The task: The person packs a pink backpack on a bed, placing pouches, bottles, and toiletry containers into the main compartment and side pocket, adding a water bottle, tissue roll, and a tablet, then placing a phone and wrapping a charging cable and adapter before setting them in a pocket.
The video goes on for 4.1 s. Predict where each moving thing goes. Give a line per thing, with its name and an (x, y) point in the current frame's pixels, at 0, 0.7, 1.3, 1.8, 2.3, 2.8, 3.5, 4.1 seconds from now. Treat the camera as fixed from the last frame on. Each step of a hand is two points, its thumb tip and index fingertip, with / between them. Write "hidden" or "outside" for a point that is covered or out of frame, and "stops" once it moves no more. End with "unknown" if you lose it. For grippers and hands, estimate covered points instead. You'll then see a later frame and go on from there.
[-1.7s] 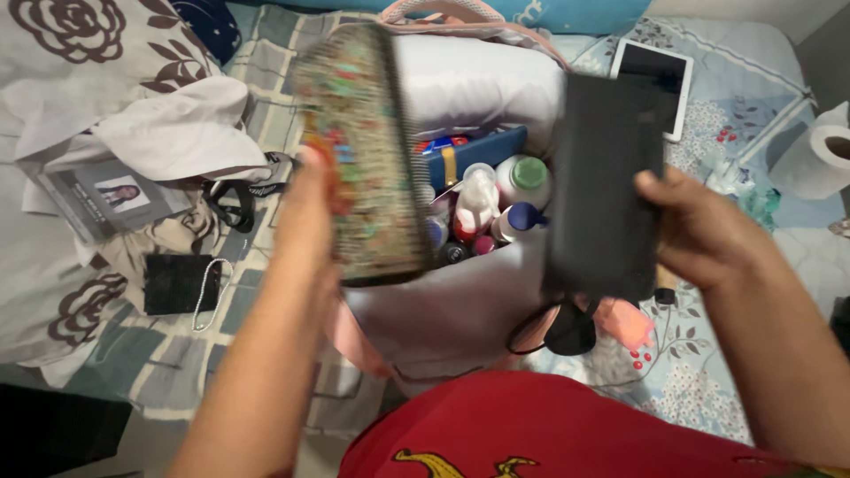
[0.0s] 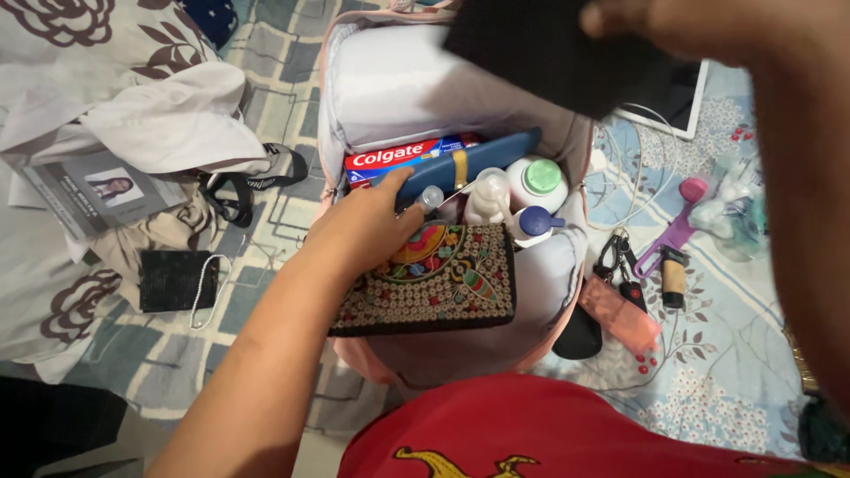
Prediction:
embroidered zip wallet: (422, 276) (423, 276) (426, 276) (427, 277) (408, 273) (402, 115) (457, 77) (433, 118)
left hand: (420, 211)/(404, 168) (419, 211)/(411, 174) (420, 210)/(405, 170) (423, 210)/(408, 169) (398, 195)/(384, 194) (307, 48)/(365, 105) (331, 45)/(349, 65) (350, 32)/(355, 14)

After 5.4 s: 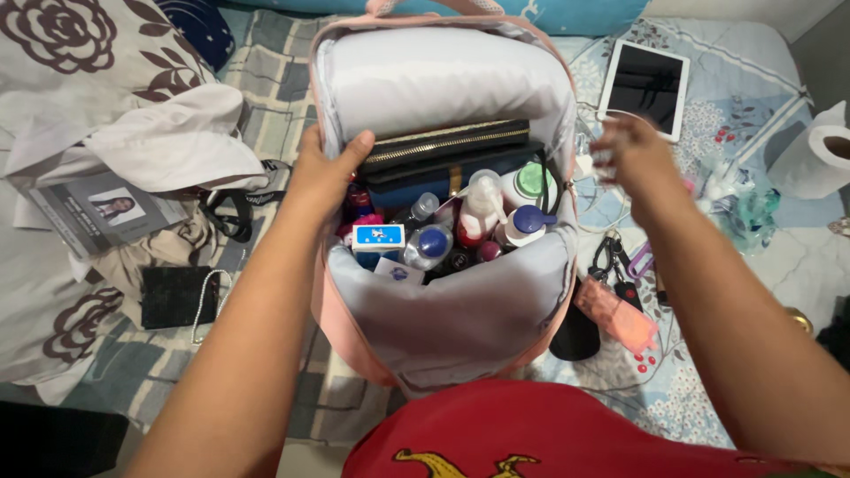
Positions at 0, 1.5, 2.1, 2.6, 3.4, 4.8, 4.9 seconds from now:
beige foundation bottle with black cap: (663, 288) (666, 264) (664, 200) (486, 199) (390, 213) (411, 220) (411, 220)
left hand: (368, 135)/(339, 121) (381, 197)/(358, 143) (449, 235)/(443, 201) (444, 244)/(427, 202) (376, 230)/(365, 202) (396, 217)/(393, 211) (388, 214)/(390, 208)
right hand: (595, 138)/(592, 130) (652, 261)/(660, 251) (673, 183)/(653, 195) (537, 175)/(525, 167) (417, 213)/(418, 206) (631, 326)/(639, 306) (625, 342)/(643, 309)

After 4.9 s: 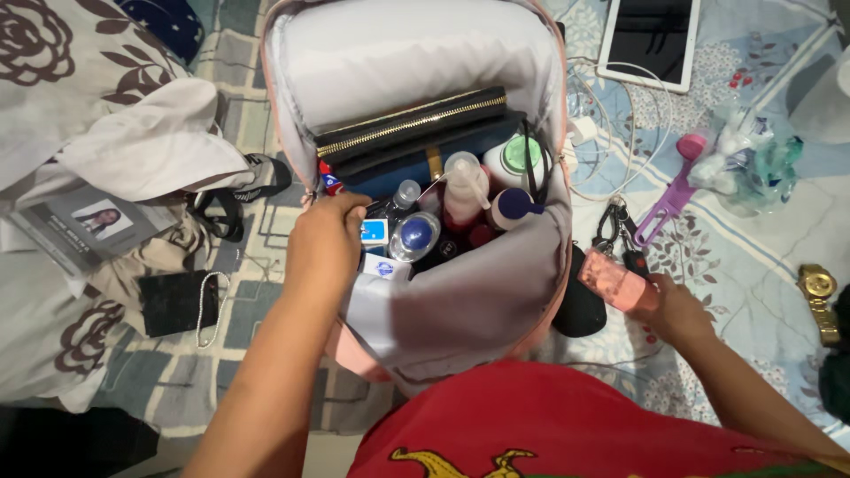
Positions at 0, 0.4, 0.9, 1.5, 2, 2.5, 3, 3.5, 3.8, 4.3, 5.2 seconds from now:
orange-pink plastic packet: (620, 285) (619, 278) (647, 181) (540, 42) (352, 155) (320, 182) (318, 204) (311, 204) (331, 199) (352, 203) (356, 189)
left hand: (361, 205)/(365, 197) (391, 217)/(372, 195) (380, 218)/(371, 207) (347, 209)/(348, 202) (336, 195)/(325, 157) (294, 210)/(296, 196) (315, 228)/(310, 215) (322, 205)/(305, 195) (326, 205)/(318, 195) (348, 204)/(348, 194) (334, 187)/(332, 184)
right hand: (632, 314)/(651, 279) (629, 315)/(653, 273) (679, 229)/(682, 223) (649, 56)/(651, 39) (412, 115)/(404, 97) (364, 161)/(360, 142) (344, 196)/(342, 187) (344, 190)/(330, 159) (437, 166)/(430, 151) (491, 220)/(491, 199) (508, 215)/(505, 184)

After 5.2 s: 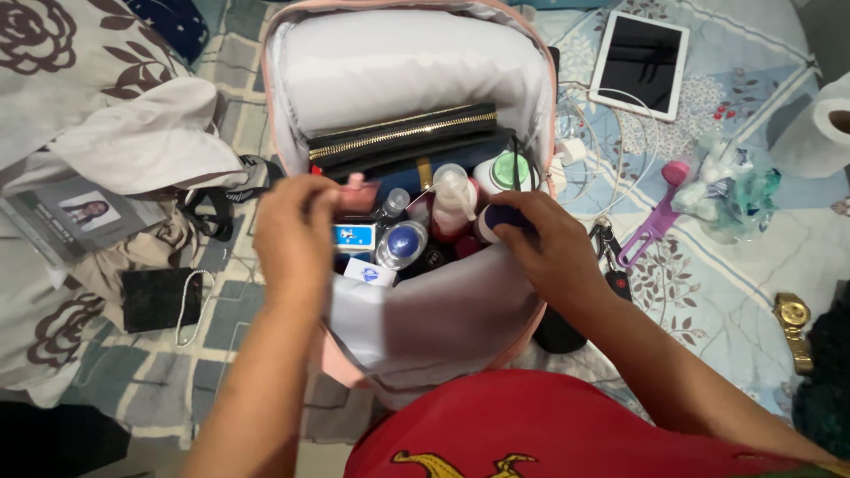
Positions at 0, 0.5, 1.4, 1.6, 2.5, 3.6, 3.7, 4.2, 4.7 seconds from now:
orange-pink plastic packet: (353, 197) (331, 211) stops
small container with pink cap: (676, 174) (676, 174) (676, 174) (676, 174) hidden (462, 200) (455, 208) (427, 201) (403, 208)
left hand: (332, 193)/(330, 190) (319, 205)/(317, 165) (408, 246)/(409, 207) (412, 244)/(401, 196) (424, 240)/(414, 193) (463, 238)/(433, 176) (458, 238)/(435, 177) (412, 214)/(410, 174) (402, 212)/(397, 172)
right hand: (501, 228)/(499, 198) (500, 228)/(499, 197) (499, 223)/(497, 193) (513, 224)/(509, 195) (656, 199)/(649, 192) (494, 214)/(486, 146) (480, 224)/(467, 166) (472, 234)/(462, 175) (493, 219)/(500, 183)

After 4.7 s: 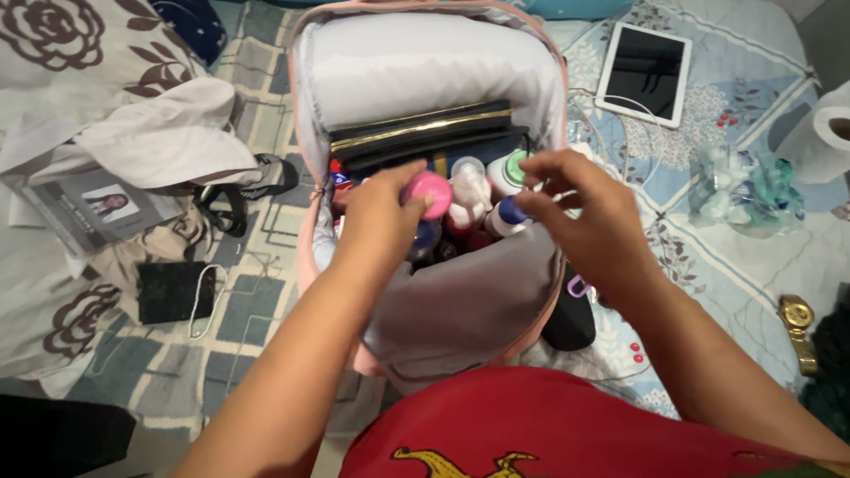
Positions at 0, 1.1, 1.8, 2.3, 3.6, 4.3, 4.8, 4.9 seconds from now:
purple comb: (578, 285) (631, 259) (636, 79) (350, 156) (486, 134) (477, 151) (480, 143) (480, 143)
left hand: (427, 199)/(421, 161) (357, 191)/(359, 169) (374, 222)/(367, 186) (348, 216)/(353, 205) (384, 201)/(374, 173) (399, 174)/(392, 125) (385, 145)/(377, 120) (386, 146)/(378, 122)
right hand: (518, 202)/(526, 167) (599, 266)/(596, 256) (805, 61)/(726, 78) (392, 128)/(378, 127) (511, 131)/(500, 115) (498, 144)/(501, 128) (517, 125)/(517, 104) (527, 122)/(526, 103)

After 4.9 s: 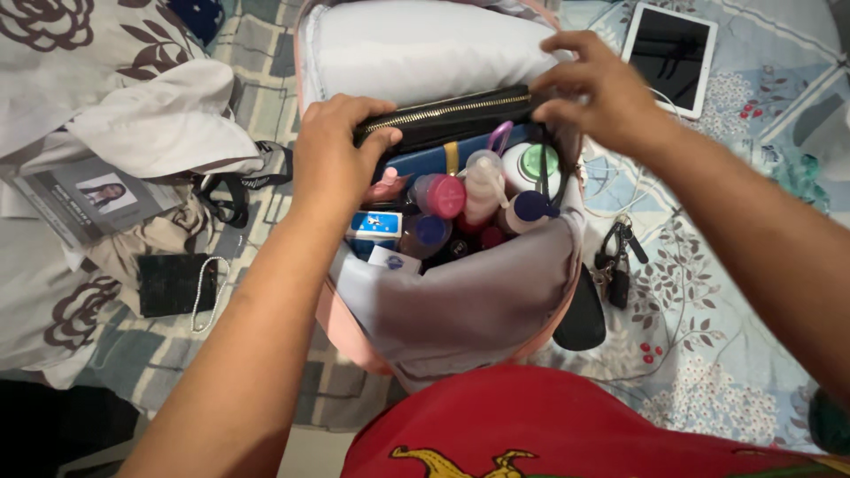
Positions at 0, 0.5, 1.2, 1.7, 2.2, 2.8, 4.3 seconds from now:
rounded black soft pouch: (580, 317) (580, 317) (603, 270) (643, 172) (437, 99) (467, 205) (443, 245)
left hand: (395, 136)/(387, 110) (391, 140)/(372, 116) (386, 142)/(355, 107) (526, 210)/(492, 122) (414, 125)/(433, 106) (335, 247)/(254, 216) (415, 247)/(404, 213)
right hand: (545, 111)/(544, 90) (622, 256)/(624, 244) (606, 256)/(612, 239) (662, 129)/(631, 92) (468, 249)/(440, 236) (503, 216)/(491, 186) (464, 250)/(453, 224)

